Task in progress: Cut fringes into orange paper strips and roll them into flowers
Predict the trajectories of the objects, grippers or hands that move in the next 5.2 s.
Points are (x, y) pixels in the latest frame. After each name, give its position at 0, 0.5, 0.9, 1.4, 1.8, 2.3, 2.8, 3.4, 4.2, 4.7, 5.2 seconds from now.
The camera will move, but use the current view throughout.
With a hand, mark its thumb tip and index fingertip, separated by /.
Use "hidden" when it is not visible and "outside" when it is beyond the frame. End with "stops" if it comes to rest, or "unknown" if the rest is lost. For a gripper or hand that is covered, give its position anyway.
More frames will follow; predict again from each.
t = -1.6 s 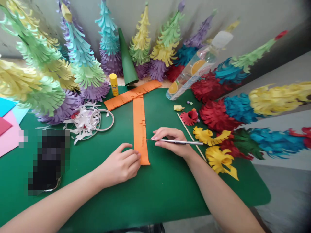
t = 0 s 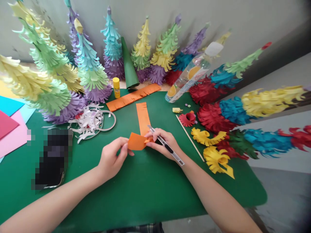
silver craft knife: (166, 145) (164, 145) (170, 139) (168, 142) (166, 140) (167, 143) (166, 143) (168, 146) (167, 145) (170, 145) (174, 142)
left hand: (127, 144)/(132, 148) (141, 165)/(145, 157) (137, 156)/(143, 153) (138, 157)/(142, 153) (138, 158)/(142, 153) stops
right hand: (146, 143)/(156, 143) (148, 143)/(155, 142) (155, 132)/(155, 132) (150, 141)/(150, 141) (150, 145)/(148, 143) (150, 146)/(150, 146) (150, 146)/(149, 146) (150, 147)/(150, 148) (149, 146)/(151, 148) (152, 146)/(153, 148) (156, 145)/(159, 147)

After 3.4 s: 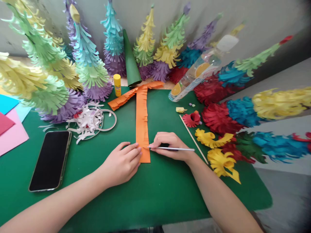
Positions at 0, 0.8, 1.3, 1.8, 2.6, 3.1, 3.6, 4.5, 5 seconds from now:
silver craft knife: (171, 149) (171, 147) (174, 147) (178, 145) (172, 145) (172, 143) (170, 147) (177, 152) (180, 147)
right hand: (152, 149)/(153, 150) (151, 148)/(153, 150) (154, 148)/(155, 150) (159, 147)/(161, 149) (153, 147)/(155, 146) (153, 146)/(153, 144) (151, 151)/(152, 149) (158, 152)/(159, 154) (160, 150)/(161, 151)

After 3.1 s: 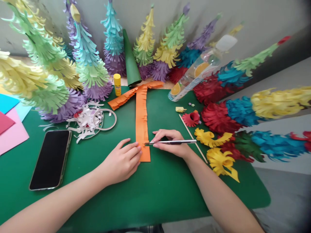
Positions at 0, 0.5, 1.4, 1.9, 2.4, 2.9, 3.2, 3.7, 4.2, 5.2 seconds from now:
silver craft knife: (172, 142) (169, 146) (176, 151) (180, 146) (172, 148) (172, 148) (172, 149) (172, 151) (180, 150) (173, 149)
right hand: (153, 146)/(153, 143) (151, 150)/(151, 149) (158, 151)/(159, 153) (160, 149)/(161, 150) (153, 149)/(153, 149) (152, 150)/(153, 149) (152, 151)/(152, 150) (153, 152)/(153, 154) (160, 151)/(162, 153) (153, 151)/(155, 151)

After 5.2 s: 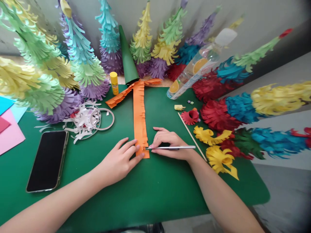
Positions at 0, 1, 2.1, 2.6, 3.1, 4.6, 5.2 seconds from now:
orange fringed paper strip: (139, 120) (139, 119) (139, 119) (139, 119) (138, 121) (161, 150) (148, 150)
silver craft knife: (172, 148) (171, 151) (176, 146) (176, 145) (179, 131) (145, 148) (157, 141)
left hand: (135, 159)/(144, 155) (138, 159)/(141, 156) (137, 159)/(143, 157) (137, 159)/(143, 155) (135, 155)/(142, 155) (122, 150)/(120, 139) (108, 138)/(113, 131)
right hand: (152, 151)/(153, 150) (150, 153)/(152, 155) (156, 151)/(159, 151) (155, 151)/(157, 150) (162, 125)/(161, 125) (137, 148)/(139, 145) (146, 135)/(146, 134)

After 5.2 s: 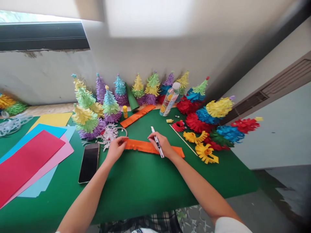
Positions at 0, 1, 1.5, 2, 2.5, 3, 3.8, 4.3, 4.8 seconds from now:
orange fringed paper strip: (153, 148) (143, 140) (143, 130) (147, 132) stops
silver craft knife: (157, 142) (163, 135) (174, 143) (180, 146) (190, 155) (190, 160) (190, 153) (181, 143) (180, 148)
left hand: (127, 142)/(129, 139) (126, 139)/(126, 137) (131, 145)/(127, 140) (138, 149)/(136, 148) (140, 151)/(137, 150) (140, 151)/(137, 150) stops
right hand: (150, 139)/(150, 138) (166, 130)/(160, 122) (189, 133)/(169, 141) (195, 135)/(177, 146) (200, 137)/(199, 163) (190, 139)/(192, 164) (203, 150)/(200, 166) (179, 135)/(177, 139) (188, 131)/(180, 155)

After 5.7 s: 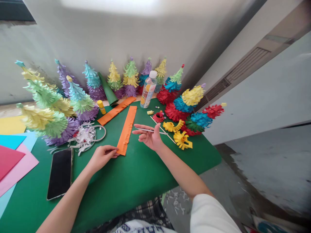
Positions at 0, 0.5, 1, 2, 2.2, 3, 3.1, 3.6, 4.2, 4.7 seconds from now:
silver craft knife: (151, 131) (148, 131) (142, 135) (144, 136) (145, 137) (146, 141) (146, 141) (144, 142) (142, 146) (142, 147)
left hand: (119, 151)/(119, 150) (119, 151)/(121, 149) (121, 153)/(126, 151) (120, 153)/(125, 150) (121, 154)/(125, 151) (123, 162)/(129, 152) (123, 162)/(129, 151) (121, 168)/(128, 154) (120, 165)/(128, 155) (120, 161)/(127, 155)
right hand: (157, 119)/(134, 126) (149, 119)/(135, 129) (140, 128)/(131, 135) (131, 141)/(133, 137) (132, 141)/(135, 138) (133, 146)/(136, 143) (134, 146)/(136, 143) (134, 149)/(134, 147) (132, 150)/(132, 151) (132, 151)/(132, 151)

